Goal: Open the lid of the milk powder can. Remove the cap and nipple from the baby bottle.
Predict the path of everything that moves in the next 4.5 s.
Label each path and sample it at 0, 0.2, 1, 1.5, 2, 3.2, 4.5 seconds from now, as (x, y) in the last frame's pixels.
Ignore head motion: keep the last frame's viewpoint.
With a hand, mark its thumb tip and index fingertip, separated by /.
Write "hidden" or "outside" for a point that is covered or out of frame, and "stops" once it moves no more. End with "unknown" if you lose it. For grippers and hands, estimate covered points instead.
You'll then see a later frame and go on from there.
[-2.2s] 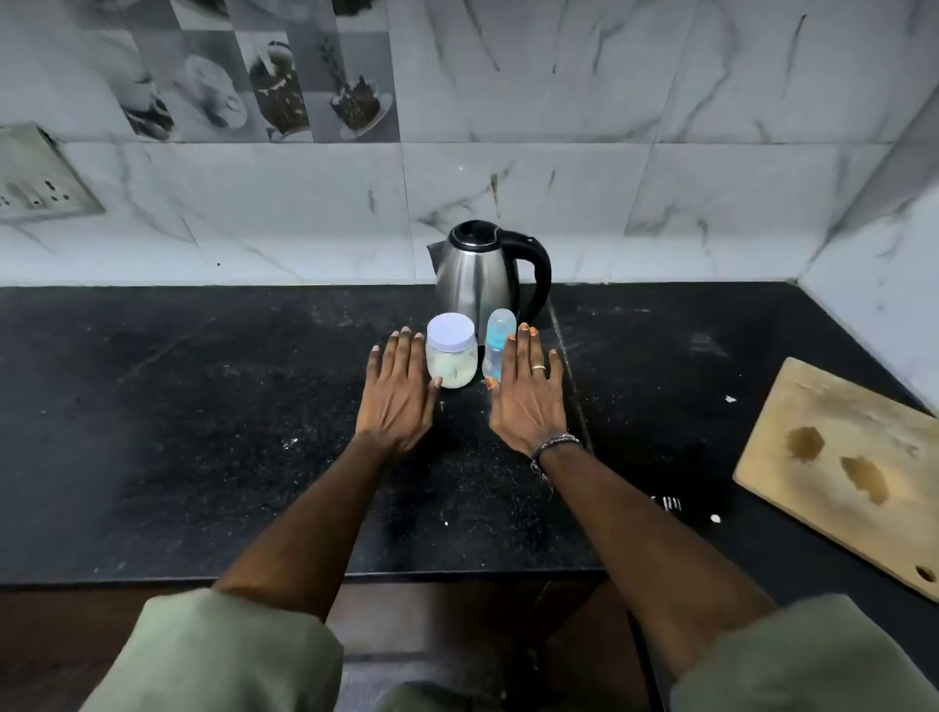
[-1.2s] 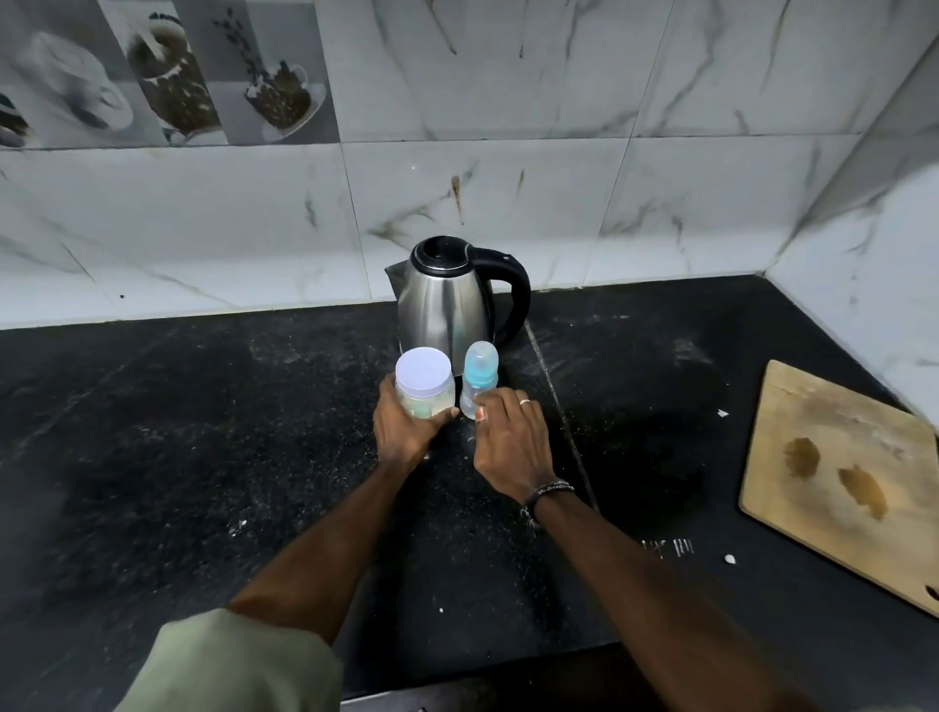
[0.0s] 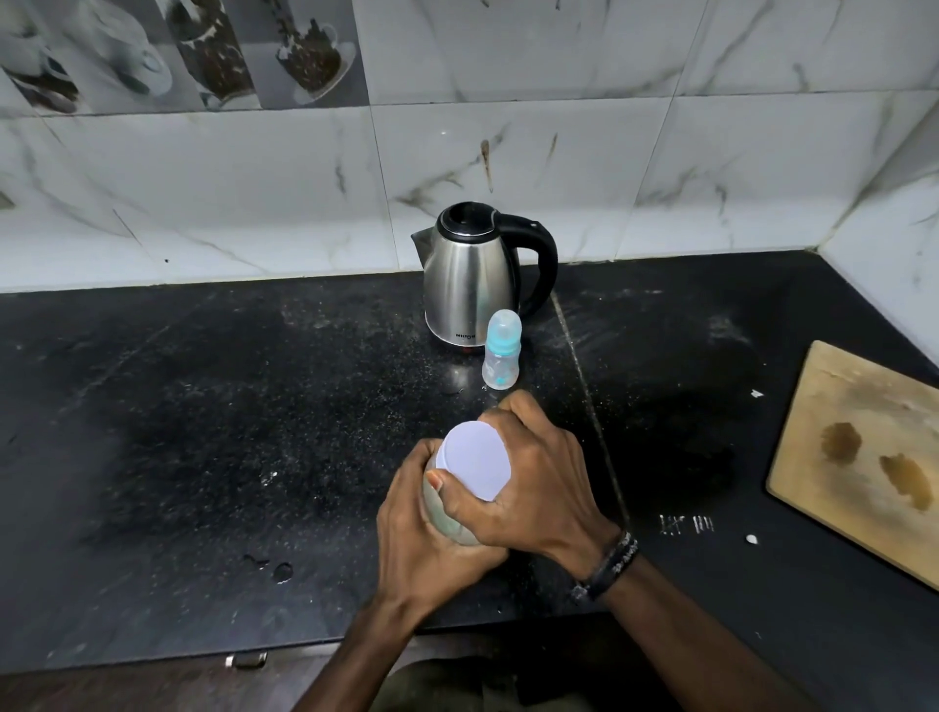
clear jar of milk powder: (458, 499) (452, 496) (450, 476) (437, 477) (431, 490) (377, 476) (351, 499)
lavender jar lid: (475, 458) (469, 453) (442, 439) (428, 442) (417, 453) (427, 421) (419, 494)
pale green measuring spoon: hidden hidden hidden hidden hidden (388, 465) (362, 493)
left hand: (505, 536)/(457, 445) (493, 540)/(452, 435) (489, 511)/(440, 438) (477, 511)/(429, 438) (474, 526)/(427, 454) (420, 515)/(363, 438) (393, 538)/(336, 464)
right hand: (432, 477)/(480, 437) (426, 470)/(477, 434) (398, 466)/(425, 376) (387, 474)/(448, 406) (375, 471)/(443, 424) (430, 449)/(438, 403) (430, 525)/(438, 507)

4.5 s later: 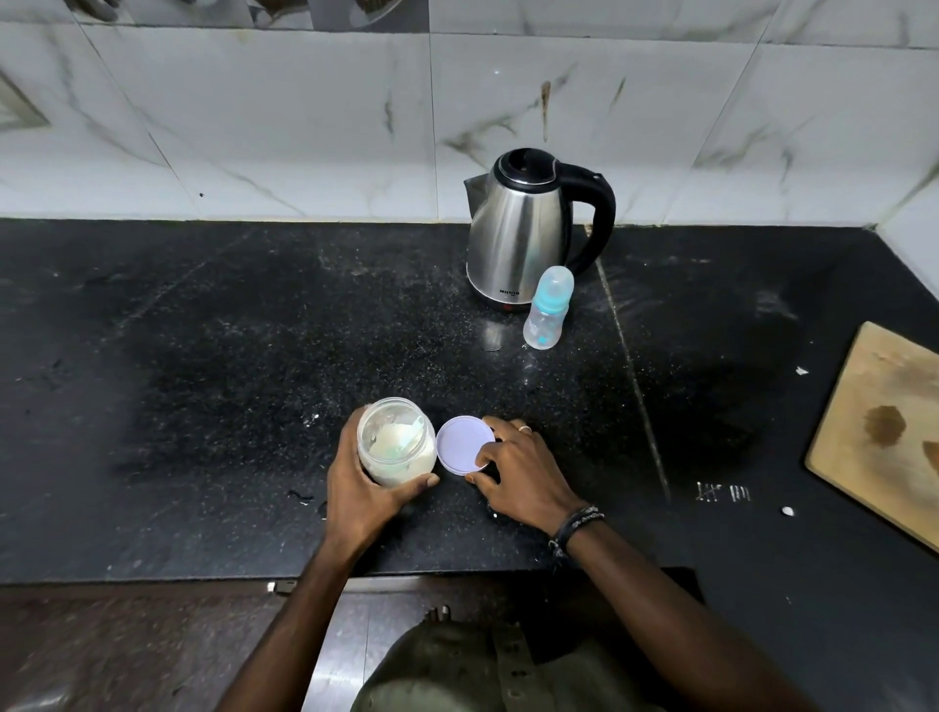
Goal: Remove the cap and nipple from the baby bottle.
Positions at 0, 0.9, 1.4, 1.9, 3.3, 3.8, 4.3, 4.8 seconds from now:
clear baby bottle: (543, 327) (543, 327) (541, 326) (554, 346) (535, 465) (521, 458) stops
clear dome bottle cap: (556, 283) (556, 283) (557, 281) (579, 293) (603, 417) (612, 369) (602, 386) (596, 395)
bottle nipple with blue ring: (550, 301) (550, 301) (551, 297) (567, 314) (547, 441) (533, 424) stops
left hand: (440, 484)/(382, 410) (567, 369)/(516, 291) (557, 341)/(528, 309) (583, 343)/(558, 330) (558, 486)/(559, 461) (553, 472)/(539, 447) (555, 464)/(535, 436) (560, 463)/(538, 432)
right hand: (472, 475)/(479, 459) (578, 360)/(575, 355) (536, 295)/(565, 269) (552, 309)/(570, 285) (554, 432)/(555, 394) (582, 395)/(598, 345) (586, 403)/(601, 363) (586, 417)/(603, 370)

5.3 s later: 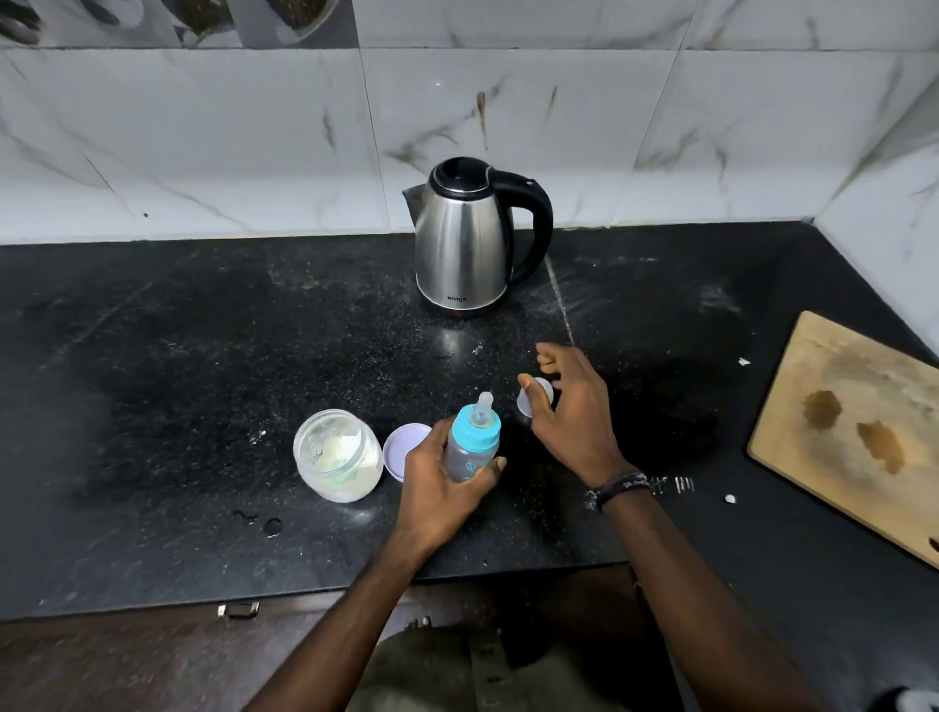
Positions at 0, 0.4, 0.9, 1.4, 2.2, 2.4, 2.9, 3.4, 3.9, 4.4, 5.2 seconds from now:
clear baby bottle: (469, 458) (458, 446) (463, 455) (461, 467) (453, 464) (450, 462) (455, 463) (455, 463) (451, 453) (454, 454) (482, 446)
bottle nipple with blue ring: (477, 424) (474, 402) (487, 411) (472, 411) (466, 417) (464, 416) (469, 422) (470, 422) (507, 401) (541, 428) (540, 437)
left hand: (495, 461)/(475, 437) (486, 441)/(471, 433) (505, 451)/(480, 439) (488, 469)/(490, 444) (489, 469)/(484, 430) (489, 469)/(482, 435) (492, 470)/(479, 432) (495, 468)/(478, 424) (492, 464)/(471, 427) (489, 470)/(465, 440) (525, 470)/(487, 423)
right hand: (526, 378)/(540, 349) (436, 408)/(495, 409) (449, 405)/(502, 410) (431, 428)/(482, 412) (437, 444)/(471, 359) (455, 441)/(462, 360) (457, 442)/(467, 353) (442, 450)/(473, 352) (497, 427)/(516, 351) (527, 448)/(560, 386) (546, 456)/(562, 378)

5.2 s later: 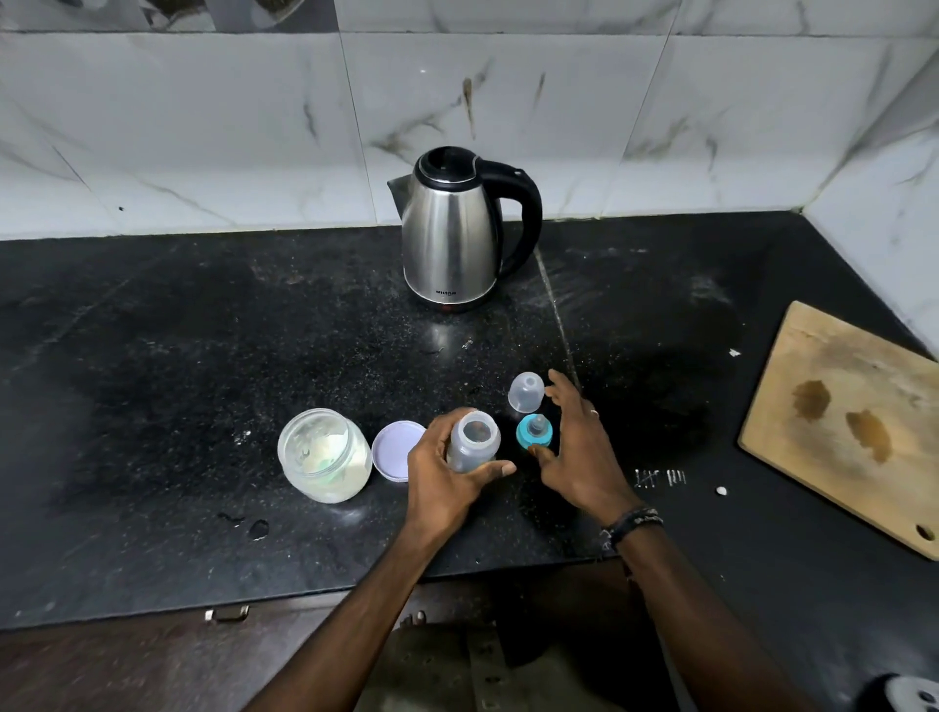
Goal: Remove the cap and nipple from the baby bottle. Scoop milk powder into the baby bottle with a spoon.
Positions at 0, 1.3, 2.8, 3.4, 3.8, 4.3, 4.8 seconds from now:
clear jar of milk powder: (326, 457) (326, 457) (339, 452) (348, 449) stops
clear baby bottle: (472, 443) (428, 475) stops
pale green measuring spoon: (332, 451) hidden (346, 466) (346, 452) (351, 466) (347, 453) (349, 454)
left hand: (517, 467)/(477, 419) (407, 430)/(309, 354) (376, 479)/(314, 415) (383, 475)/(321, 411) stops
right hand: (538, 452)/(554, 373) (485, 363)/(478, 366) (345, 445)/(359, 426) (344, 449)/(359, 443) (341, 459)/(358, 461) (350, 449)/(365, 454) (350, 447)/(365, 453)

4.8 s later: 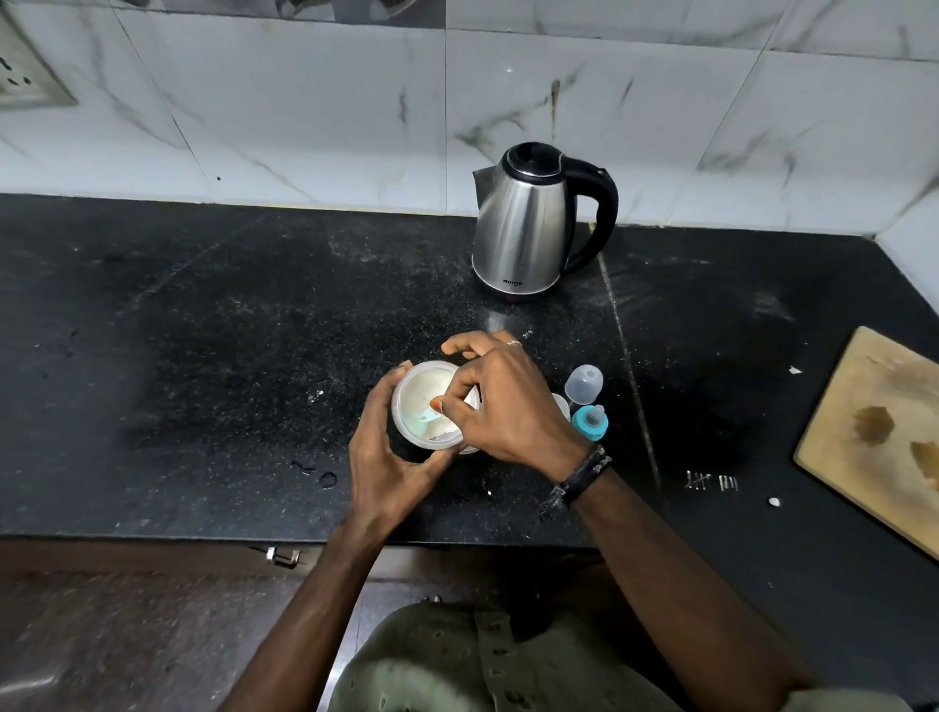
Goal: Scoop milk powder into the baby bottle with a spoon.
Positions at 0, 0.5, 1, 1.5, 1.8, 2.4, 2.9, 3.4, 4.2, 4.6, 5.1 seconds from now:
clear jar of milk powder: (430, 407) (434, 406) (431, 407) (423, 403) (413, 406) (393, 419) stops
clear baby bottle: (560, 407) (560, 407) (560, 407) (560, 407) (560, 407) (560, 407) (560, 407) (560, 407) (592, 407) (584, 405) (572, 407)
pale green measuring spoon: (431, 414) (431, 416) (431, 420) (427, 403) (430, 392) (438, 376) (456, 367) (563, 355) (590, 364) (585, 365) (570, 385)
left hand: (454, 434)/(402, 372) (458, 433)/(407, 371) (455, 436)/(403, 374) (444, 431)/(392, 370) (438, 434)/(381, 376) (426, 443)/(367, 390) (441, 436)/(337, 374) (571, 447)/(484, 363) (565, 429)/(541, 385) (562, 424)/(540, 381) (560, 425)/(521, 377)
right hand: (435, 407)/(447, 414) (434, 411)/(444, 414) (434, 411)/(445, 416) (453, 381)/(459, 391) (458, 371)/(463, 381) (473, 363)/(475, 375) (489, 354)/(488, 359) (598, 346)/(593, 355) (629, 353)/(624, 357) (625, 357)/(628, 367) (602, 373)/(609, 386)

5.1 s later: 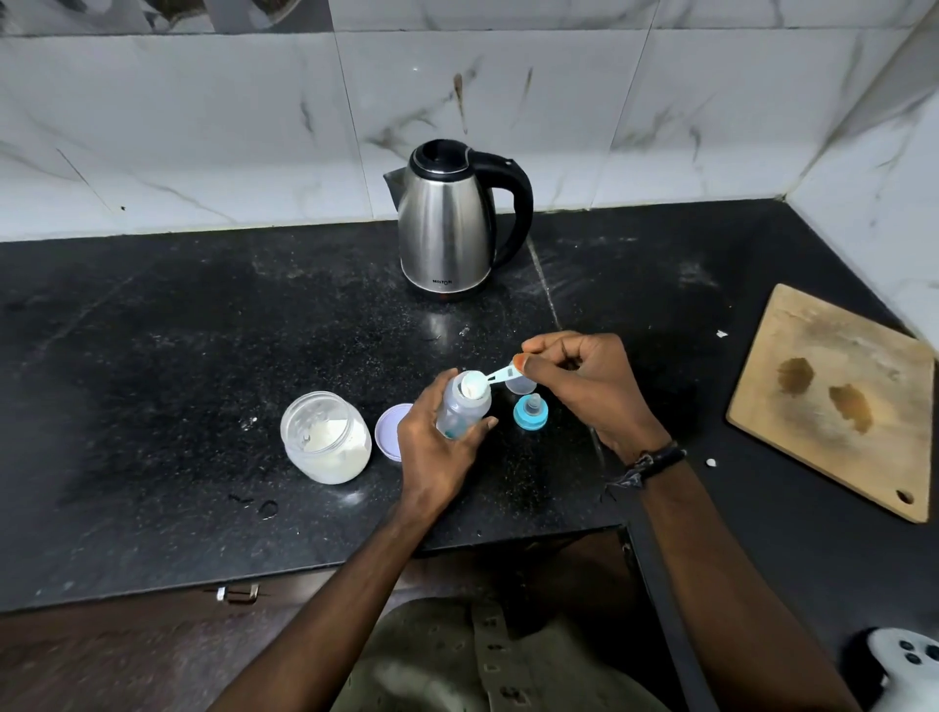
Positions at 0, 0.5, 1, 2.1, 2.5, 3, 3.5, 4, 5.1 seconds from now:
clear baby bottle: (464, 407) (468, 404) (462, 403) (465, 408) (462, 407) (475, 414) (484, 422) stops
pale green measuring spoon: (493, 379) (482, 385) (473, 385) (470, 400) (469, 398) (491, 380) (509, 361) (500, 339) hidden
left hand: (494, 419)/(452, 377) (503, 415)/(457, 365) (496, 410)/(460, 364) (482, 415)/(462, 378) (485, 420)/(470, 381) (505, 433)/(474, 384) (512, 445)/(482, 397) (515, 440)/(443, 367) (349, 457)/(281, 404)
right hand: (522, 363)/(531, 375) (486, 382)/(499, 383) (472, 396)/(487, 399) (474, 411)/(483, 418) (471, 415)/(479, 419) (515, 352)/(519, 363) (551, 337)/(542, 348) (547, 321)/(536, 339) (325, 418)/(332, 407)

